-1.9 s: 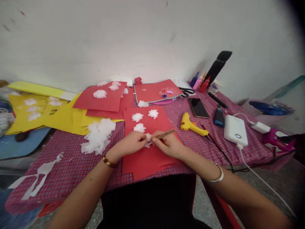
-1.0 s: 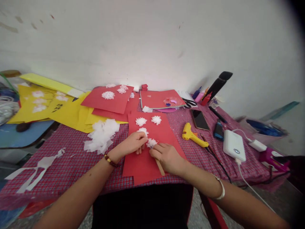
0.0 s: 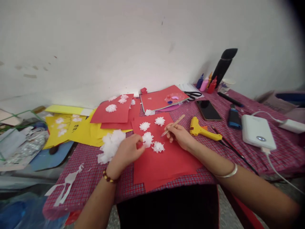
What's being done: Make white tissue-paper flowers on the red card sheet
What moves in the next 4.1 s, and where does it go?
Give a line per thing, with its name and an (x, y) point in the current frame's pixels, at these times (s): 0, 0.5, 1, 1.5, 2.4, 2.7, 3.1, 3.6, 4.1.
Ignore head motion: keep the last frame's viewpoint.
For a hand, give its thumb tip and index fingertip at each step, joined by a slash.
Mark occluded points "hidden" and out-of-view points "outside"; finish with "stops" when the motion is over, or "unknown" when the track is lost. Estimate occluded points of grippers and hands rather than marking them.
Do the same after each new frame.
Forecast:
wooden craft stick tool: (173, 125) (174, 126) (176, 134) (172, 135) (176, 130) (177, 128) (175, 128) (174, 129) (178, 132)
small white tissue square: (146, 144) (146, 141) (155, 147) (159, 147) (156, 146) hidden hidden hidden hidden
small white tissue square: hidden hidden hidden hidden hidden hidden hidden (109, 159) (152, 145)
left hand: (143, 144)/(141, 146) (145, 143)/(144, 148) (152, 146)/(151, 150) (160, 153)/(157, 157) (156, 159)/(154, 154) (153, 146)/(151, 152) (92, 143)/(93, 154) (111, 159)/(113, 158) (152, 144)/(150, 141)
right hand: (165, 126)/(165, 130) (165, 128)/(165, 133) (163, 139)/(160, 143) (163, 142)/(163, 148) (161, 150)/(158, 152) (168, 132)/(167, 136) (165, 132)/(167, 137) (164, 133)/(166, 138) (168, 135)/(165, 139)

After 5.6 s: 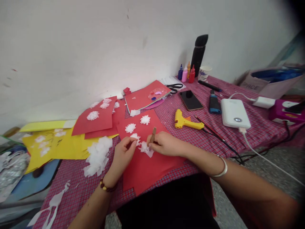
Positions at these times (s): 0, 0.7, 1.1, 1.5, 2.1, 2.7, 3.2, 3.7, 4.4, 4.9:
wooden craft stick tool: (152, 138) (160, 136) (165, 135) (165, 136) (166, 134) (157, 120) (160, 127) (158, 122) (156, 120) (158, 122)
left hand: (136, 142)/(138, 143) (137, 146)/(141, 148) (137, 145)/(140, 149) (145, 152)/(149, 153) (142, 148)/(141, 144) (142, 156)/(149, 151) (137, 154)/(144, 146) unknown
right hand: (150, 145)/(149, 150) (150, 152)/(149, 154) (156, 139)/(154, 143) (155, 140)/(154, 145) (156, 139)/(155, 143) (150, 124)/(149, 127) (151, 132)/(150, 136) (151, 127)/(151, 133) (151, 124)/(153, 132) unknown

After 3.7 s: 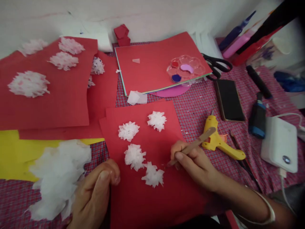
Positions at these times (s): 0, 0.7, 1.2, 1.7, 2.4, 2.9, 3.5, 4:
wooden craft stick tool: (192, 146) (189, 144) (191, 147) (194, 150) (231, 182) (212, 171) (204, 157) (179, 149)
small white tissue square: hidden hidden hidden (73, 193) (148, 192) (165, 182) (171, 180) (169, 171)

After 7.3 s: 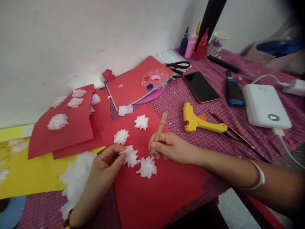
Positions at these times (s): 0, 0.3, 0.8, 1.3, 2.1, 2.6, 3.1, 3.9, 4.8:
wooden craft stick tool: (159, 133) (162, 129) (170, 129) (162, 136) (167, 131) (172, 128) (175, 122) (177, 129) (178, 125)
small white tissue square: (125, 151) (135, 142) (142, 146) (151, 156) (149, 150) (152, 144) (155, 149) stops
left hand: (126, 153)/(125, 156) (136, 144)/(134, 143) (141, 146)/(143, 148) (148, 155)/(150, 162) (149, 153)/(148, 152) (151, 153)/(151, 151) (151, 152)/(150, 154) (150, 149)/(149, 145) (148, 150)/(151, 149)
right hand: (150, 146)/(152, 153) (152, 137)/(154, 143) (153, 138)/(149, 143) (155, 148)/(152, 156) (155, 144)/(152, 147) (159, 142)/(157, 147) (162, 138)/(160, 141) (161, 142)/(158, 147) (163, 136)/(159, 140)

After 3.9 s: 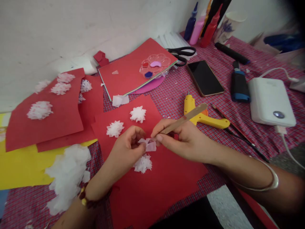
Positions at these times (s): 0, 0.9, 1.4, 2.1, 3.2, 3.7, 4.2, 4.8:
wooden craft stick tool: (178, 123) (180, 119) (182, 120) (175, 125) (161, 140) (154, 134) (153, 137) (155, 137)
small white tissue square: (150, 145) (151, 145) (152, 146) (148, 144) (148, 154) (141, 156) hidden hidden
left hand: (146, 143)/(145, 139) (144, 144)/(147, 144) (145, 143)/(147, 145) (144, 138)/(145, 135) (140, 197)/(150, 192) (144, 193)/(152, 180) (138, 190)/(145, 177) (147, 189)/(149, 169)
right hand: (158, 137)/(156, 142) (161, 130)/(157, 134) (162, 132)/(158, 137) (156, 138)/(151, 142) (148, 147)/(147, 158) (143, 145)/(145, 153) (138, 150)/(142, 155) (142, 144)/(144, 155)

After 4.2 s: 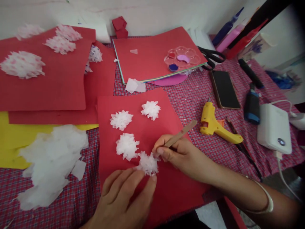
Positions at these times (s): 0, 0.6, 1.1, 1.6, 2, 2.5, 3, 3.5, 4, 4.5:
wooden craft stick tool: (175, 138) (176, 138) (177, 134) (177, 144) (177, 140) (177, 152) (173, 154) (182, 129) (179, 128) (190, 135)
left hand: (144, 192)/(154, 179) (150, 191)/(156, 170) (149, 190)/(158, 171) (122, 171)/(129, 165) (140, 179)/(148, 170) (141, 174)/(146, 164) (134, 173)/(142, 167) (73, 156)/(76, 171) (119, 147)/(117, 161) outside
right hand: (156, 149)/(159, 156) (161, 143)/(159, 155) (166, 135)/(165, 146) (163, 152)/(160, 161) (164, 145)/(160, 152) (162, 161)/(163, 169) (158, 165)/(159, 165) (178, 127)/(176, 134) (176, 125)/(171, 132) (186, 138)/(174, 142)

